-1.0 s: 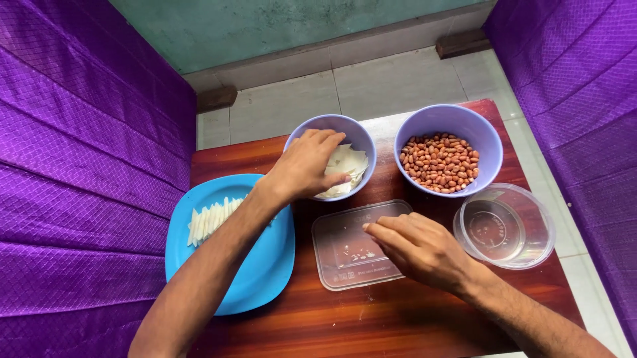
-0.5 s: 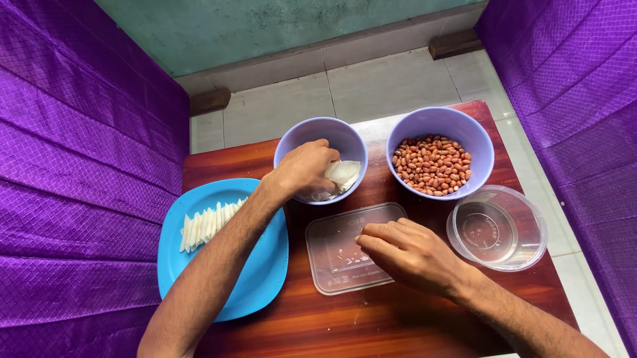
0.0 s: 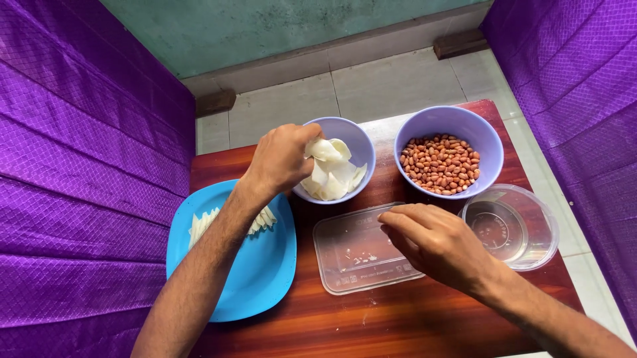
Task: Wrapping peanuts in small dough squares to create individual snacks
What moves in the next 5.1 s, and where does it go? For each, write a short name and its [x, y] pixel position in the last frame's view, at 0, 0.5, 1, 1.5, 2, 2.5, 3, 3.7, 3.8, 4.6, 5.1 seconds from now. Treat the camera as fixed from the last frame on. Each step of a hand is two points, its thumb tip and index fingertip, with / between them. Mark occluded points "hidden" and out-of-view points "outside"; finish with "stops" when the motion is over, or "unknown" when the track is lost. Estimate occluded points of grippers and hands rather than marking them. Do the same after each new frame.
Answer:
white dough square: hidden hidden hidden hidden hidden hidden hidden hidden hidden [315, 151] [350, 249]
bunch of white dough pieces: [326, 159] [321, 177] [314, 179] [316, 137] [328, 174] [322, 177] [312, 162] [319, 174] [327, 175] stops
left hand: [307, 161]/[318, 141] [299, 161]/[303, 152] [289, 161]/[290, 158] [305, 177]/[304, 159] [313, 170]/[303, 165] [308, 168]/[298, 168] [306, 172]/[310, 138] [301, 147]/[298, 159] [301, 146]/[301, 156] [312, 163]/[309, 157] [356, 259]/[350, 278]
right hand: [390, 224]/[379, 220] [347, 189]/[327, 164] [330, 188]/[320, 171] [323, 133]/[310, 123] [319, 140]/[317, 134] [344, 181]/[328, 158] [328, 154]/[323, 150] [341, 160]/[334, 153] [338, 167]/[329, 151] [311, 136]/[308, 138] [362, 247]/[356, 239]

